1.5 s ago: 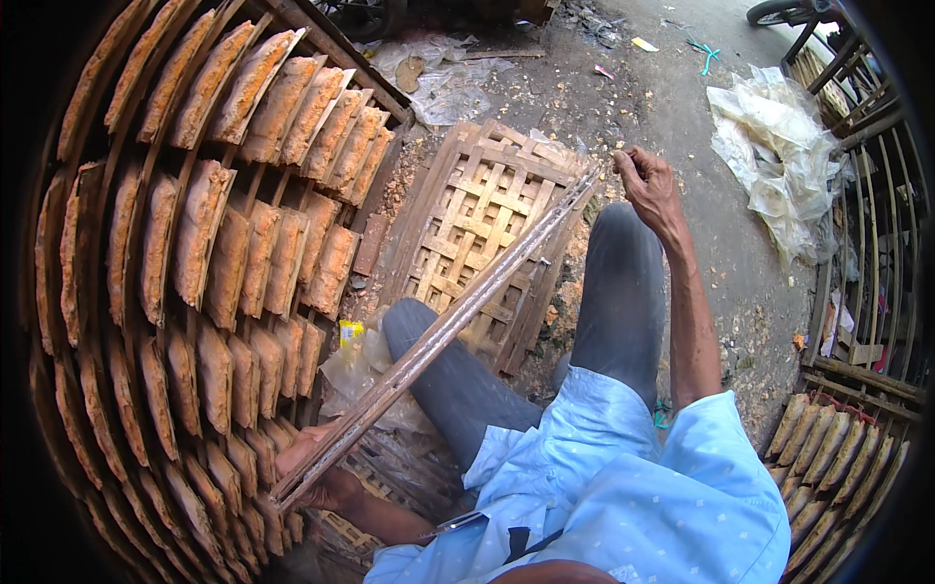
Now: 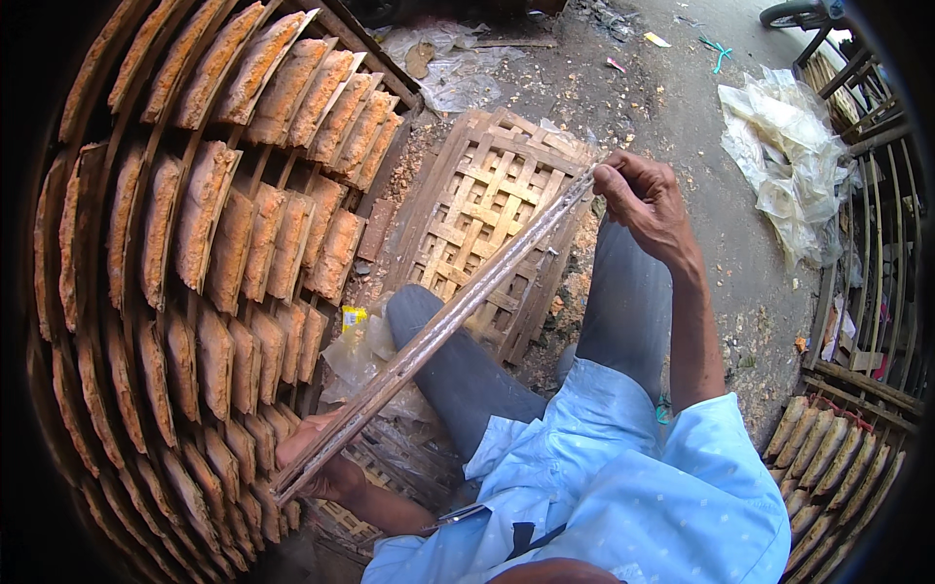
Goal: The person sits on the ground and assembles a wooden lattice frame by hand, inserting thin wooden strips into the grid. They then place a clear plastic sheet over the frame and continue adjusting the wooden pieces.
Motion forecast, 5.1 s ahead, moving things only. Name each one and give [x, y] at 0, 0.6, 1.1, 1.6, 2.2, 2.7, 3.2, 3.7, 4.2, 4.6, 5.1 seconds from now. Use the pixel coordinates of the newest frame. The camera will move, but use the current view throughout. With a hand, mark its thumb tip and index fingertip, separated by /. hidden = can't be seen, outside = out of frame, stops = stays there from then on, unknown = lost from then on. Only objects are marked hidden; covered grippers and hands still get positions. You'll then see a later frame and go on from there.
left hand: [319, 447]/[330, 430] [316, 453]/[341, 432] [314, 453]/[338, 430] [320, 453]/[329, 431] [322, 452]/[333, 434] [334, 454]/[321, 444] [333, 453]/[318, 444] [339, 460]/[321, 443] [332, 457]/[317, 443] [328, 458]/[316, 444] [337, 464]/[320, 444]
right hand: [596, 176]/[593, 188] [575, 193]/[591, 203] [603, 168]/[608, 177] [595, 182]/[610, 193] [605, 158]/[606, 166] [618, 155]/[625, 162] [621, 160]/[629, 170] [625, 157]/[626, 160] [611, 158]/[615, 164] [633, 151]/[635, 161] [613, 172]/[618, 181]

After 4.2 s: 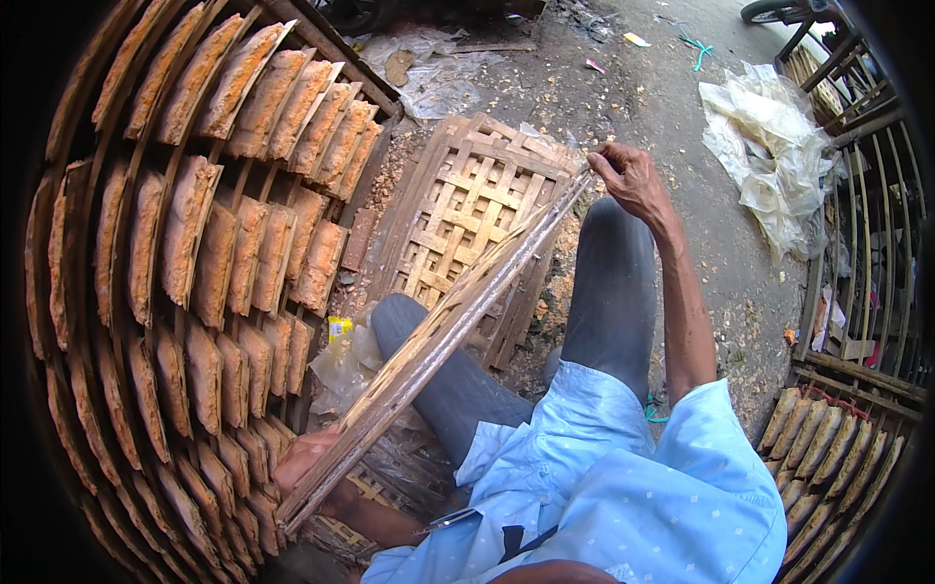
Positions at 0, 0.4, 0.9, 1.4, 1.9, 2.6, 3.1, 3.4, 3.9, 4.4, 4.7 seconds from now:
woven bamboo lattice tray: [437, 333] [436, 332] [440, 334] [440, 336] [440, 339] [438, 339] [432, 341] [421, 354] [413, 359] [393, 366] [364, 368]
left hand: [321, 465]/[305, 451] [318, 466]/[305, 452] [326, 472]/[309, 453] [325, 483]/[317, 452] [334, 469]/[312, 454] [329, 468]/[310, 454] [321, 466]/[305, 455] [328, 471]/[308, 450] [331, 467]/[308, 449] [326, 462]/[318, 434] [313, 445]/[316, 427]
right hand: [592, 157]/[596, 163] [614, 150]/[616, 160] [594, 172]/[599, 180] [592, 170]/[598, 175] [609, 165]/[612, 172] [614, 160]/[623, 175] [593, 176]/[602, 184] [572, 186]/[579, 198] [523, 243]/[538, 250] [530, 207]/[542, 217] [419, 278]/[439, 275]

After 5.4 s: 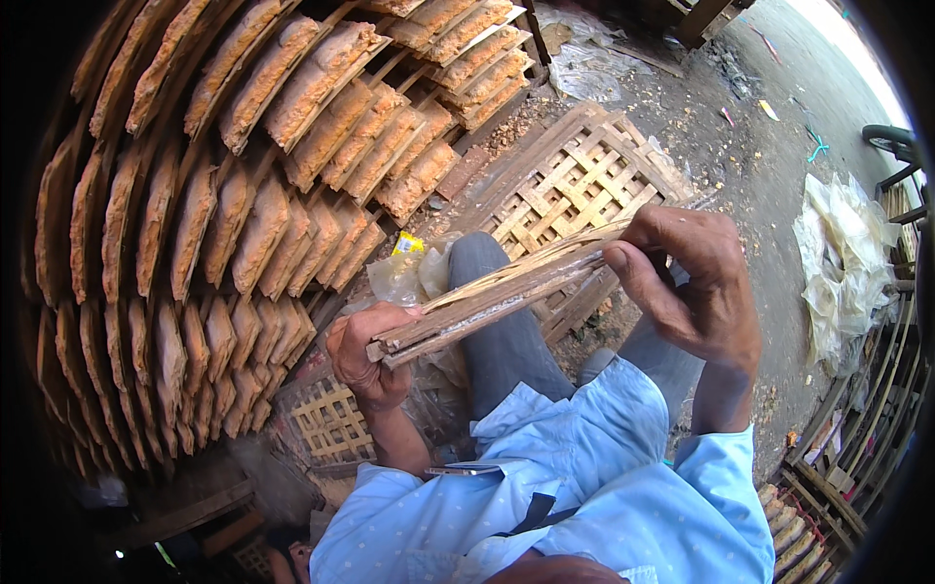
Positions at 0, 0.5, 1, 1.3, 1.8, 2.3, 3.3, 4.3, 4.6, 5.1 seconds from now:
woven bamboo lattice tray: [523, 282] [508, 213] [550, 177] [545, 164] [454, 191] [460, 276] [612, 148] [577, 198] [578, 208] [578, 208]
clear plastic sheet: hidden hidden hidden hidden hidden hidden [425, 324] [412, 345] [377, 361] [335, 353]
left hand: [401, 344]/[399, 316] [312, 279]/[321, 254] [410, 199]/[414, 187] [396, 187]/[403, 180] [307, 225]/[328, 226] [307, 327]/[329, 331] [427, 335]/[414, 340] [378, 351]/[388, 345] [321, 338]/[336, 332] [291, 299]/[302, 288]
right hand: [607, 253]/[631, 263] [712, 184]/[702, 195] [671, 214]/[666, 226] [663, 213]/[662, 222] [669, 211]/[665, 218] [658, 160]/[644, 165] [741, 112]/[742, 119] [622, 174]/[623, 182] [511, 196]/[517, 214] [319, 298]/[331, 280]

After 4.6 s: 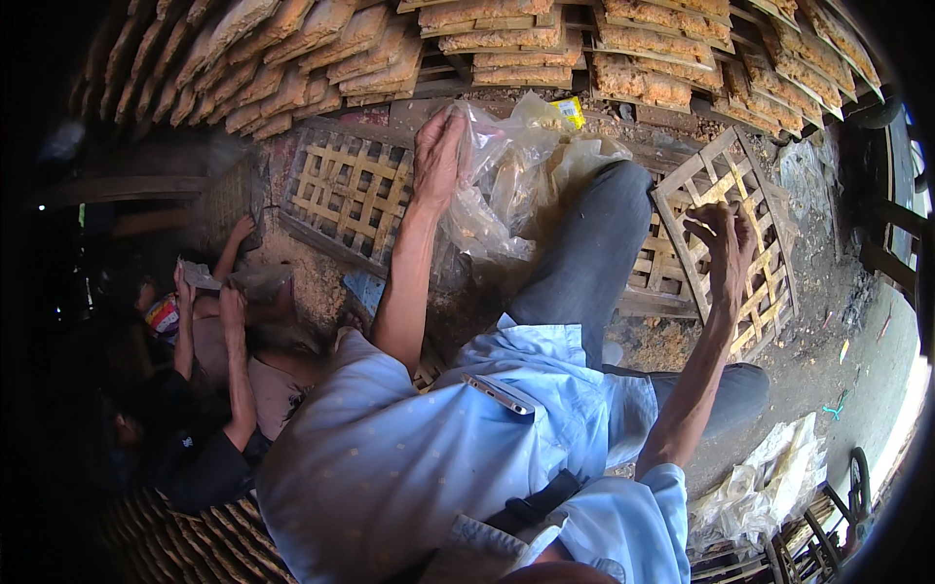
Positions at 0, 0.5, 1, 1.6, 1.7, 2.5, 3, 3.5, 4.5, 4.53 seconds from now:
clear plastic sheet: [482, 182] [520, 158] [607, 87] [680, 136] [676, 132] [672, 140] [646, 144] [656, 117] [708, 132] [708, 131]
left hand: [452, 110]/[469, 118] [561, 65]/[558, 64] [598, 96]/[587, 86] [537, 115]/[525, 111] [514, 93]/[501, 97] [614, 116]/[610, 111] [568, 80]/[560, 65] [572, 44]/[568, 38] [612, 55]/[602, 49] [609, 55]/[600, 47]
right hand: [725, 201]/[710, 214] [576, 96]/[596, 94] [708, 65]/[715, 89] [859, 114]/[842, 122] [859, 126]/[844, 129] [752, 114]/[781, 75] [694, 117]/[705, 131] [739, 119]/[735, 120] [813, 106]/[804, 94] [817, 108]/[809, 96]

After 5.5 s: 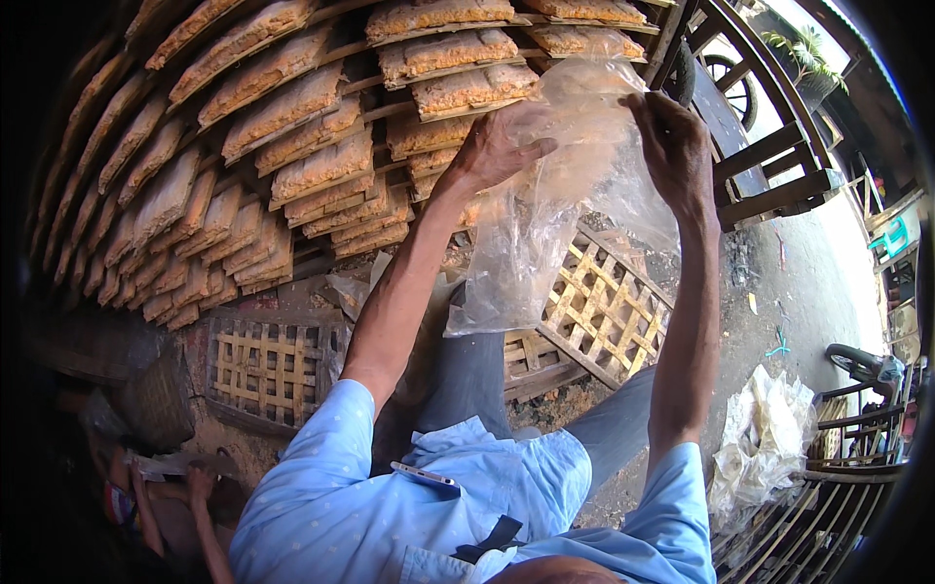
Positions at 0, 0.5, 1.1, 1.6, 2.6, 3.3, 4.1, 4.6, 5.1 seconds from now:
clear plastic sheet: [562, 197] [567, 199] [642, 195] [668, 214] [588, 245] [603, 242] [644, 210] [644, 216] [620, 227]
left hand: [558, 140]/[550, 132] [567, 166]/[563, 153] [538, 199]/[530, 195] [499, 196]/[500, 193] [558, 194]/[560, 174] [609, 197]/[622, 183] [511, 198]/[530, 174] [580, 199]/[588, 190] [558, 210]/[553, 196]
right hand: [633, 102]/[639, 117] [642, 114]/[637, 118] [729, 116]/[715, 117] [812, 168]/[800, 167] [666, 180]/[664, 178] [622, 176]/[643, 168] [762, 179]/[755, 183] [714, 168]/[724, 207] [689, 179]/[704, 213]

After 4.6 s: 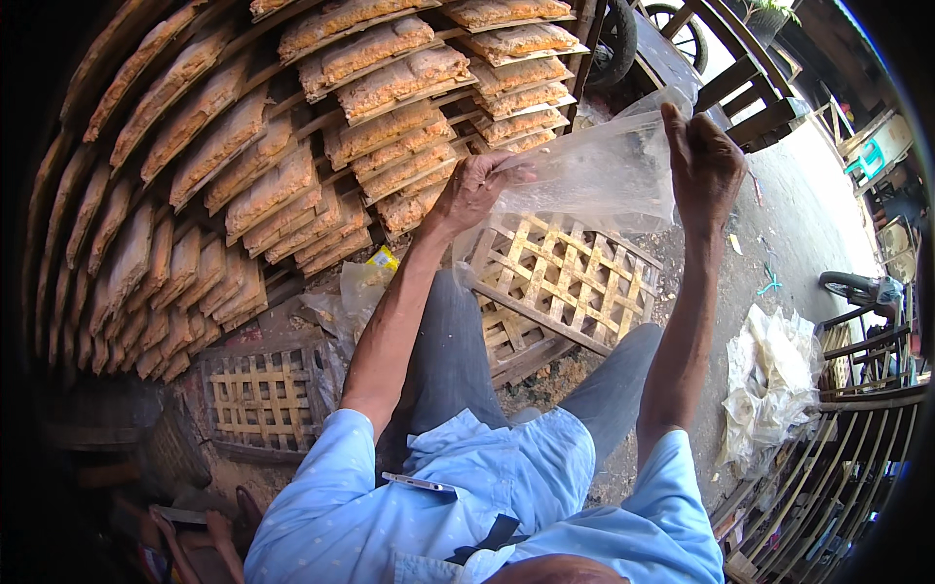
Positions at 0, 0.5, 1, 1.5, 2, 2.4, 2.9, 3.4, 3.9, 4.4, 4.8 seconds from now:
clear plastic sheet: [592, 175] [570, 191] [607, 200] [529, 223] [554, 182] [542, 204] [536, 174] [601, 195] [546, 211] [531, 185] [424, 217]
left hand: [522, 170]/[530, 160] [504, 186]/[497, 173] [449, 174]/[448, 168] [522, 157]/[518, 145] [461, 135]/[470, 145] [529, 190]/[522, 172] [472, 127]/[480, 118] [463, 194]/[461, 189] [486, 167]/[494, 151] [449, 186]/[440, 158] [387, 202]/[384, 176]
right hand: [656, 110]/[676, 150] [631, 126]/[654, 159] [757, 143]/[749, 169] [553, 155]/[567, 150] [646, 124]/[631, 135] [603, 136]/[599, 146] [643, 142]/[679, 108] [692, 126]/[698, 135] [544, 173]/[558, 110] [612, 148]/[598, 133] [534, 227]/[549, 194]

